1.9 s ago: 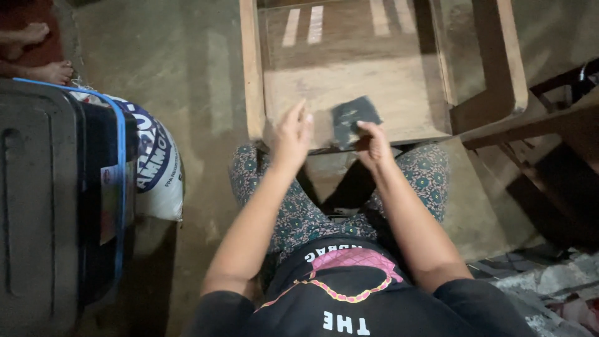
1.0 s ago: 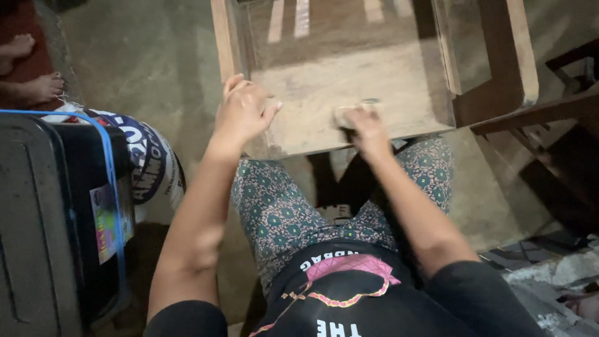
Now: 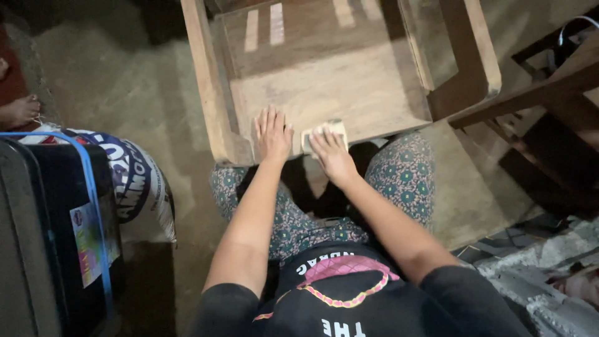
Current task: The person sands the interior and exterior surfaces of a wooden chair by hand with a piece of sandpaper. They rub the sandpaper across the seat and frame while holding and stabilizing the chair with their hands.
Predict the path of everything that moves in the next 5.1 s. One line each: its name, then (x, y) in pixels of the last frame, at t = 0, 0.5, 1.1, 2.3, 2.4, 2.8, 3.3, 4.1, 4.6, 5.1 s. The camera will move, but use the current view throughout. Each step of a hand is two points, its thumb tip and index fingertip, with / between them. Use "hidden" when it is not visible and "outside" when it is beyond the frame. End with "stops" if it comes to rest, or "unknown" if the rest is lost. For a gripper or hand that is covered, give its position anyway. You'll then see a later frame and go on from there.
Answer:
folded piece of sandpaper: (324, 139) (317, 137) (321, 131) (344, 106) (393, 85) (413, 73) (389, 64) (339, 61) (365, 63) (385, 91)
right hand: (327, 148)/(317, 134) (316, 152)/(309, 134) (323, 146)/(308, 130) (336, 119)/(328, 106) (369, 98)/(369, 83) (392, 74)/(400, 57) (375, 78)/(372, 61) (324, 60)/(323, 55) (348, 73)/(351, 60) (363, 96)/(364, 91)

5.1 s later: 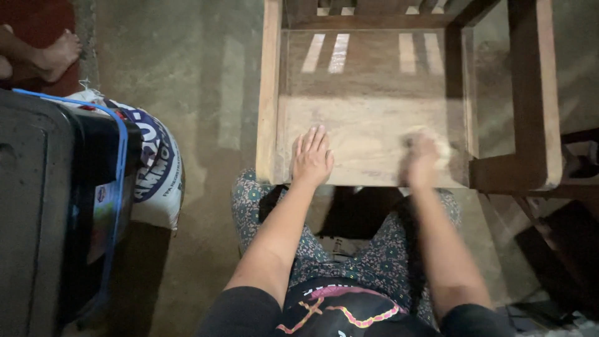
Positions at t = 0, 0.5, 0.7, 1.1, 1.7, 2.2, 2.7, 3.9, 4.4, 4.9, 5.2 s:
folded piece of sandpaper: (427, 148) (428, 159) (359, 174) (386, 150) (353, 132) (379, 121) (389, 131) (357, 115) (355, 107) (363, 92) (443, 83)
left hand: (331, 153)/(328, 134) (332, 155)/(331, 136) (332, 154)/(331, 136) (332, 153)/(332, 134) (329, 150)/(328, 132) (329, 149)/(328, 131) (328, 133)/(325, 119) (331, 135)/(327, 116) stops
right hand: (404, 147)/(405, 142) (407, 158)/(407, 149) (355, 181)/(349, 168) (373, 157)/(372, 144) (346, 141)/(342, 127) (369, 130)/(368, 115) (377, 142)/(374, 131) (353, 126)/(345, 113) (347, 114)/(348, 99) (354, 90)/(362, 90) (425, 93)/(430, 81)

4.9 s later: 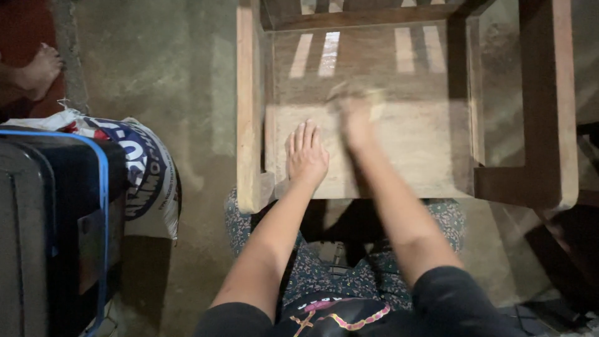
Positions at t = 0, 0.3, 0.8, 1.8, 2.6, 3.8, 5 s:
folded piece of sandpaper: (358, 101) (445, 89) (425, 86) (375, 158) (430, 150) (356, 187) (388, 178)
left hand: (323, 150)/(318, 130) (325, 151)/(320, 131) (324, 150)/(319, 130) (325, 147)/(321, 129) (326, 148)/(323, 130) (323, 170)/(317, 155) (321, 173)/(318, 156)
right hand: (346, 100)/(357, 97) (425, 100)/(431, 86) (412, 102)/(406, 104) (369, 167)/(364, 150) (406, 155)/(413, 140) (356, 200)/(346, 182) (383, 191)/(375, 170)

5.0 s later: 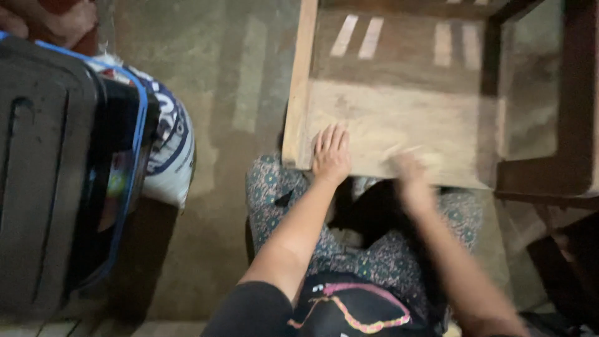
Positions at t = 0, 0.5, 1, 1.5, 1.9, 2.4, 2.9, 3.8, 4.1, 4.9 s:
folded piece of sandpaper: (412, 162) (391, 150) (375, 143) (368, 121) (351, 104) (355, 97) (398, 85) (412, 152) (394, 148) (428, 157)
left hand: (348, 148)/(347, 131) (347, 147)/(348, 129) (347, 146)/(349, 130) (340, 146)/(340, 124) (345, 149)/(343, 137) (342, 145)/(341, 131) (341, 164)/(345, 146) (346, 142)/(344, 126) (341, 138)/(339, 121) (341, 136)/(342, 125)
right hand: (406, 174)/(400, 152) (385, 160)/(382, 141) (375, 158)/(368, 137) (361, 138)/(356, 117) (348, 117)/(343, 98) (350, 111)/(343, 90) (372, 106)/(372, 85) (406, 157)/(404, 142) (385, 164)/(377, 148) (417, 163)/(414, 150)

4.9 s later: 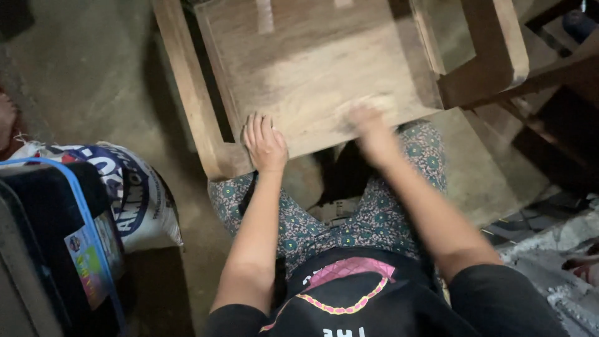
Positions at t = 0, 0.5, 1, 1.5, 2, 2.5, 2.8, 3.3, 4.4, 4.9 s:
folded piece of sandpaper: (366, 110) (323, 125) (305, 130) (310, 94) (325, 64) (359, 37) (327, 112) (310, 133) (312, 120) (317, 133)
left hand: (273, 128)/(268, 116) (273, 130)/(267, 116) (272, 130)/(266, 116) (276, 134)/(266, 117) (271, 132)/(265, 117) (269, 132)/(265, 118) (264, 131)/(259, 116) (262, 132)/(259, 117) (265, 130)/(261, 118) (320, 137)/(306, 117)
right hand: (357, 121)/(353, 109) (318, 139)/(313, 123) (315, 141)/(296, 125) (310, 113)/(299, 93) (318, 78)/(310, 73) (345, 43)/(344, 32) (322, 120)/(311, 108) (317, 147)/(300, 132) (312, 135)/(298, 117) (328, 125)/(326, 118)

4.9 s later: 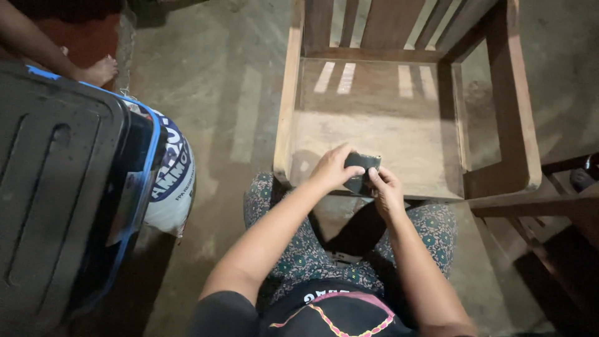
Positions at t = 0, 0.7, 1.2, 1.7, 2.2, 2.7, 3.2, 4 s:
folded piece of sandpaper: (361, 171) (293, 116) (287, 108) (322, 139) (290, 119) (322, 153) (328, 167) (240, 147)
wooden armchair: (377, 118) (376, 117) (364, 110) (364, 115) (370, 112) (364, 112) (357, 107) (391, 105)
left hand: (364, 174)/(358, 155) (298, 93)/(298, 86) (287, 93)/(285, 95) (321, 127)/(307, 119) (286, 122)/(287, 115) (326, 162)/(347, 154) (326, 164)/(334, 142) (243, 158)/(257, 164)
right hand: (371, 169)/(370, 164) (370, 184)/(405, 194) (378, 182)/(387, 179) (409, 134)/(427, 133) (324, 194)/(343, 146) (340, 200)/(342, 171) (346, 202)/(349, 170) (398, 212)/(401, 186)

